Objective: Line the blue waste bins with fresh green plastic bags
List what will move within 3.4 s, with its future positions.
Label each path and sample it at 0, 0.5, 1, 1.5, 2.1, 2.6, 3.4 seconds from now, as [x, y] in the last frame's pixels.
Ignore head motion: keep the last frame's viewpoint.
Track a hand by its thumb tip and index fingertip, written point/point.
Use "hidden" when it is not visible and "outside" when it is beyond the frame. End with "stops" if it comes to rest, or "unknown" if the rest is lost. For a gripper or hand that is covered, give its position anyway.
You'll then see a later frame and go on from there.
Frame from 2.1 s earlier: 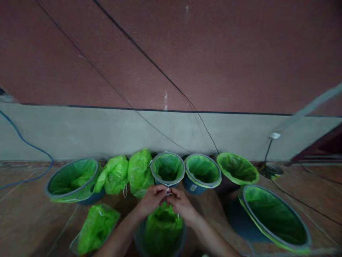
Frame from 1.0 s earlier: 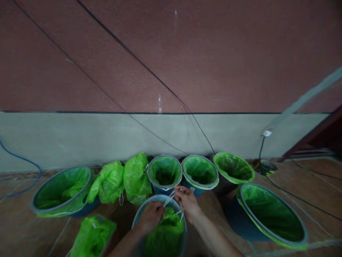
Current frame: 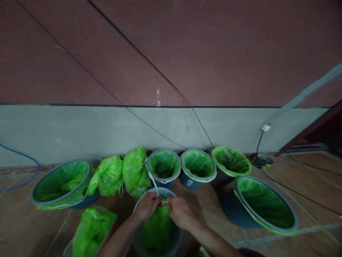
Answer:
left hand: [163, 197]/[161, 208] [163, 200]/[168, 199] [162, 198]/[167, 196] [152, 201]/[151, 205] [165, 205]/[163, 209] [163, 200]/[162, 204] [161, 199]/[167, 197]
right hand: [165, 205]/[165, 210] [165, 200]/[159, 200] [163, 197]/[161, 201] [176, 200]/[176, 204] [162, 199]/[163, 207] [165, 203]/[165, 206] [170, 200]/[166, 206]

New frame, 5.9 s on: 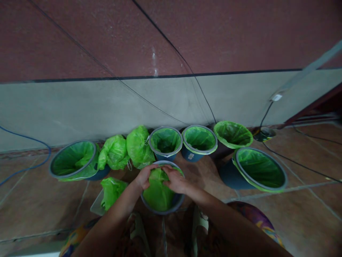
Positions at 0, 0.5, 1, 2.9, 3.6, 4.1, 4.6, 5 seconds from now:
filled green drawstring bag: [159, 190] [166, 191] [153, 193] hidden [121, 142] stops
empty green plastic bag: [112, 191] [112, 191] [112, 191] [112, 191] [112, 191] [104, 199] [121, 184] [159, 179]
right hand: [164, 184]/[159, 172] [165, 164]/[166, 167] [163, 183]/[157, 160] unknown

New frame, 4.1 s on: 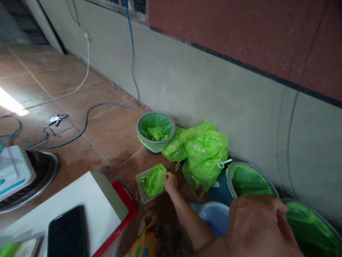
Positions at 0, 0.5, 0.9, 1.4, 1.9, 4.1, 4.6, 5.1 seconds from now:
empty green plastic bag: [154, 180] [232, 238] outside outside outside outside outside outside
left hand: [286, 219]/[294, 212] [282, 223]/[283, 194] outside [284, 240]/[295, 232] outside [253, 199]/[245, 191] outside outside

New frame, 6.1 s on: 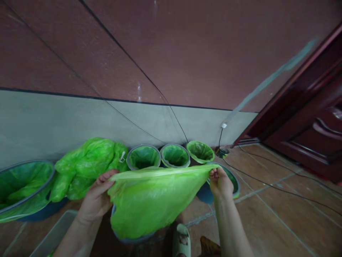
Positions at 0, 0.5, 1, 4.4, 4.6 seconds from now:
empty green plastic bag: [155, 198] [167, 203] [155, 199] [129, 196] [127, 191]
right hand: [216, 167]/[219, 169] [224, 169]/[228, 177] [215, 165]/[216, 168] [172, 174]/[173, 169] [174, 173]/[174, 169]

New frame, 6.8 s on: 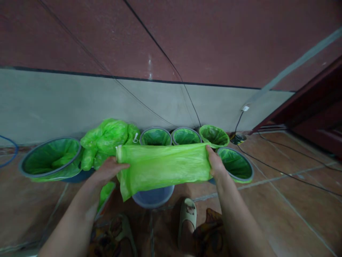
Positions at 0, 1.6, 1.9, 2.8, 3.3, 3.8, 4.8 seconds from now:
empty green plastic bag: [163, 166] [153, 161] [147, 159] [140, 183] [160, 196] [160, 191] [149, 185]
right hand: [205, 144]/[199, 149] [203, 159]/[204, 158] [195, 161]/[196, 163] unknown

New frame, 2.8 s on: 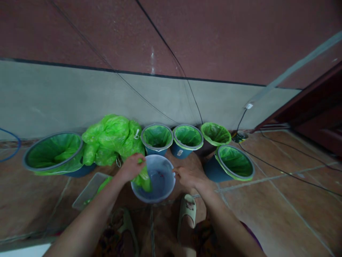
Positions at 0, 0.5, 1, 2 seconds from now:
empty green plastic bag: [142, 178] [162, 191] [162, 186] [151, 181]
left hand: [146, 164]/[146, 164] [165, 182]/[166, 180] [150, 170]/[151, 171] [138, 169]/[140, 168]

